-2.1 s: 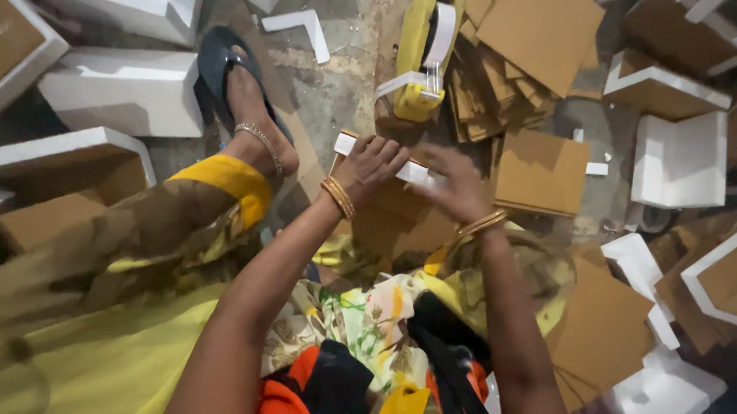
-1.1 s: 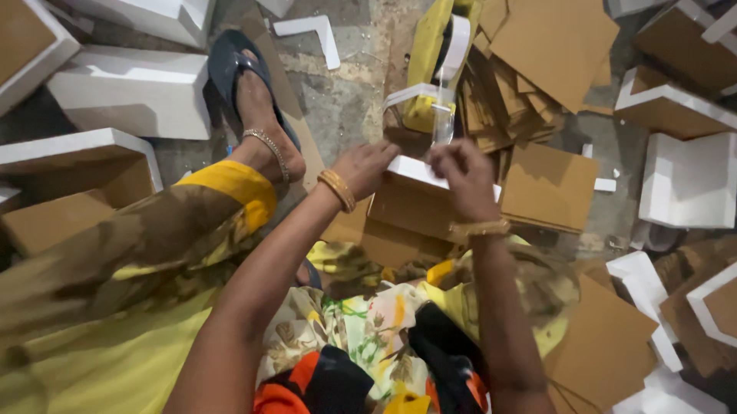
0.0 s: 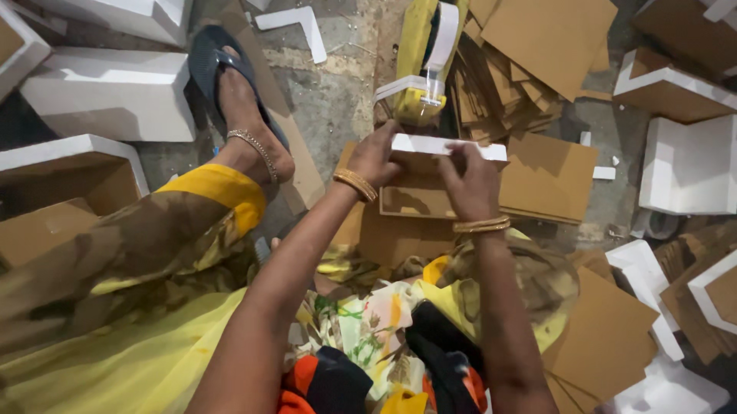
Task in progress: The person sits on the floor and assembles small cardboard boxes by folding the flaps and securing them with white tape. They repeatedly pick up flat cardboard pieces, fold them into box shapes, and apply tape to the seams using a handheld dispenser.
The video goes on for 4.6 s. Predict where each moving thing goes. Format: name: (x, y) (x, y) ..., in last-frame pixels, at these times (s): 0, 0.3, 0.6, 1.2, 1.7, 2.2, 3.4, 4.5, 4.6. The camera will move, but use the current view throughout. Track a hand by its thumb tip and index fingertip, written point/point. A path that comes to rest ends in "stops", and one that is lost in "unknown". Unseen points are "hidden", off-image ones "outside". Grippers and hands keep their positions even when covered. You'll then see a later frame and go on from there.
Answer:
cardboard-lined foam corner piece: (440, 175) (442, 182) (437, 189) (423, 211) (427, 216) (421, 215) (428, 185) (380, 173) (379, 173)
left hand: (393, 160)/(398, 131) (386, 157)/(396, 130) (384, 171)/(396, 148) (386, 186)/(392, 165) (402, 210)/(418, 182) (389, 200)/(391, 172) (387, 193)/(397, 161) (378, 160)/(384, 141) (374, 155)/(387, 130)
right hand: (438, 162)/(448, 150) (421, 126)/(445, 79) (419, 143)/(448, 96) (419, 172)/(414, 150) (412, 168)/(407, 161) (416, 213)/(422, 184) (426, 208)/(434, 193) (427, 168)/(427, 166) (424, 172)/(421, 168)

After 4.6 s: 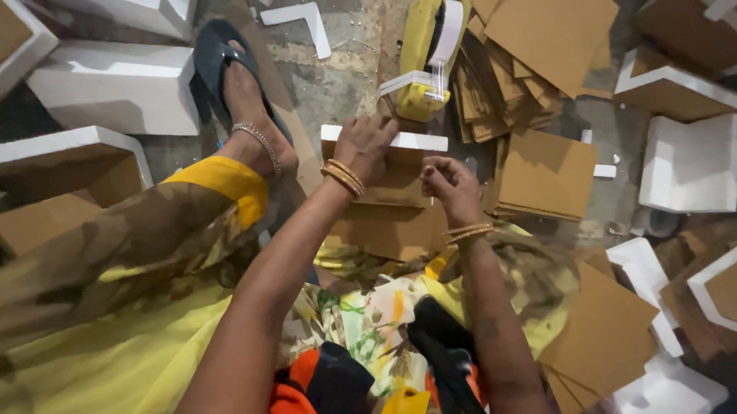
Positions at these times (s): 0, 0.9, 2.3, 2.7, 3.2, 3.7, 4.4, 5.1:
cardboard-lined foam corner piece: (383, 168) (387, 165) (414, 198) (415, 190) (451, 172) (448, 175) (434, 212) (427, 212)
left hand: (379, 150)/(391, 125) (381, 148)/(393, 131) (361, 162)/(374, 150) (371, 156)/(387, 143) (411, 156)/(415, 128) (401, 158)/(409, 124) (385, 186)/(395, 167) (415, 200)/(416, 168)
right hand: (428, 168)/(425, 164) (436, 129)/(453, 91) (473, 132)/(467, 117) (440, 137)/(443, 136) (415, 172)/(413, 168) (443, 159)/(451, 154) (417, 165)/(432, 138) (421, 172)/(417, 158)

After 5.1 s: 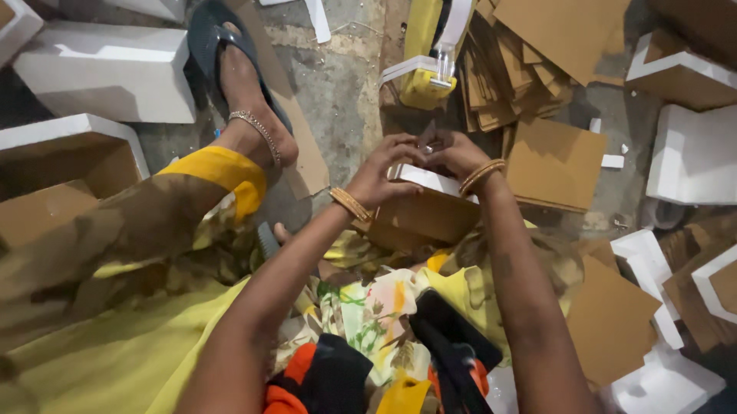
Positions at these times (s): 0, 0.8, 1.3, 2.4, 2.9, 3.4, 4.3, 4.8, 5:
cardboard-lined foam corner piece: (428, 204) (425, 198) (554, 71) hidden hidden hidden hidden hidden hidden
white foam corner piece: hidden hidden hidden (314, 29) (371, 187) (434, 187) (398, 228) (388, 247) (390, 252)
large brown cardboard sheet: (397, 223) (397, 223) (397, 223) (397, 223) (397, 223) (397, 223) (415, 160) (445, 160) (426, 183)
left hand: (417, 192)/(418, 159) (390, 186)/(394, 156) (332, 116)/(317, 88) (300, 99)/(284, 64) (368, 126)/(353, 94) (354, 131)/(352, 118) (360, 136)/(359, 113) (381, 167)/(387, 155) (367, 206)/(384, 186)
right hand: (423, 163)/(419, 149) (446, 203)/(454, 171) (550, 124)/(562, 112) (332, 75)/(340, 63) (420, 237)/(422, 214) (489, 205)/(497, 177) (436, 237)/(432, 207) (435, 259)/(421, 238) (434, 255)/(423, 239)

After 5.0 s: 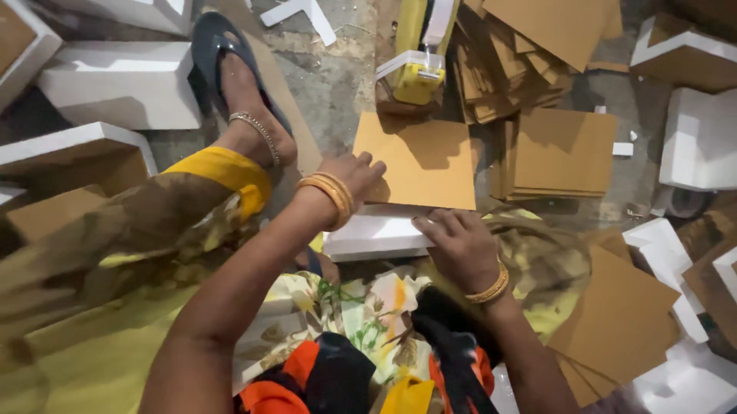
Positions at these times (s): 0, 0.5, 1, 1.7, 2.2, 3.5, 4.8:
white foam corner piece: (386, 233) (382, 230) (382, 230) (378, 248) (382, 230) (376, 229) (403, 177)
large brown cardboard sheet: (415, 161) (418, 161) (415, 164) (312, 129) (374, 160) (381, 152) hidden
left hand: (362, 191)/(378, 170) (368, 152)/(349, 123) (354, 154)/(346, 147) (257, 115)/(256, 92) (380, 123)/(395, 105) (339, 129)/(343, 127) (369, 168)/(374, 150)
right hand: (430, 235)/(417, 218) (429, 235)/(415, 216) (428, 235)/(415, 217) (431, 249)/(416, 228) (432, 225)/(418, 199) (425, 229)/(412, 212) (433, 169)/(456, 133)

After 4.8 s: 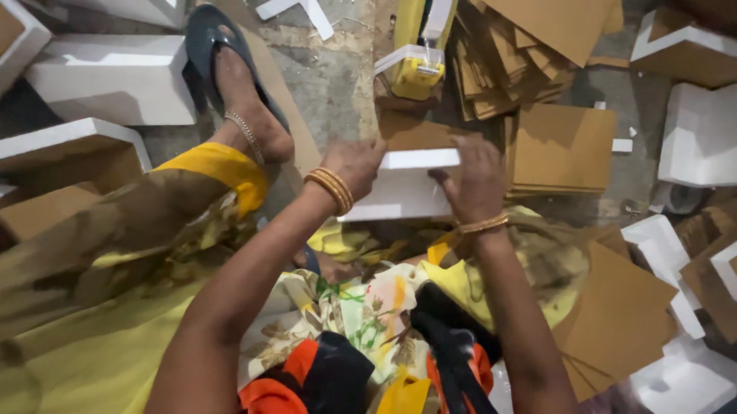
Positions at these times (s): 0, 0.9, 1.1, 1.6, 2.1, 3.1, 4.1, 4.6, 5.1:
white foam corner piece: (405, 182) (395, 163) (398, 160) (399, 162) (400, 148) (399, 146) (399, 140) (391, 142) (387, 138)
small brown cardboard sheet: (563, 147) (561, 147) (560, 146) (563, 154) (399, 178) (393, 175) (398, 168) (392, 173) (388, 170)
left hand: (371, 171)/(377, 154) (387, 155)/(389, 130) (387, 153)/(390, 127) (390, 154)/(392, 128) (398, 157)/(393, 134) (382, 146)/(391, 133) (383, 142)/(390, 127) (373, 145)/(384, 129) (371, 141)/(379, 123)
right hand: (436, 174)/(460, 139) (552, 161)/(575, 112) (556, 168)/(581, 118) (610, 157)/(610, 152) (425, 211)/(417, 192) (405, 203)/(402, 176) (475, 126)/(446, 104) (421, 167)/(443, 121) (427, 159)/(432, 121)

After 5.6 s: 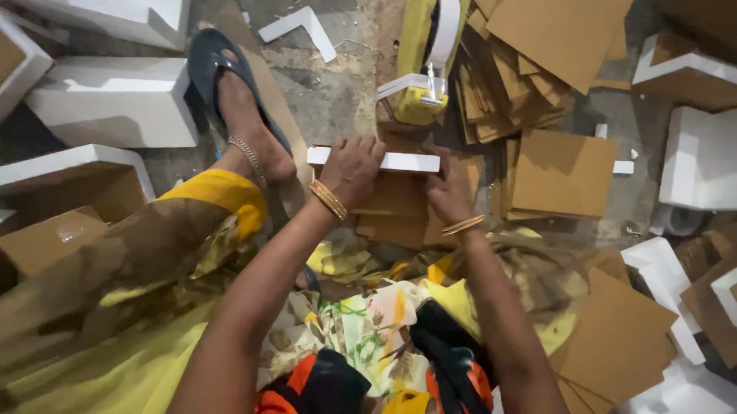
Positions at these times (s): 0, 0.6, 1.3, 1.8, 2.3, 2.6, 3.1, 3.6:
small brown cardboard sheet: (380, 191) (370, 193) (369, 190) (371, 191) (368, 191) (370, 190) (370, 193) (364, 206)
tape roll: (443, 32) (443, 32) (443, 32) (443, 32) (447, 13) outside (491, 159) (488, 161)
left hand: (372, 164)/(378, 149) (371, 160)/(376, 148) (370, 163)/(376, 147) (368, 163)/(374, 151) (374, 157)/(375, 150) (372, 160)/(374, 150) (368, 160)/(378, 140) (363, 139)/(377, 118)
right hand: (433, 182)/(427, 146) (441, 114)/(441, 118) (420, 211)/(417, 201) (481, 124)/(497, 105) (441, 11)/outside outside (507, 168)/(527, 148) (501, 176)/(520, 158)

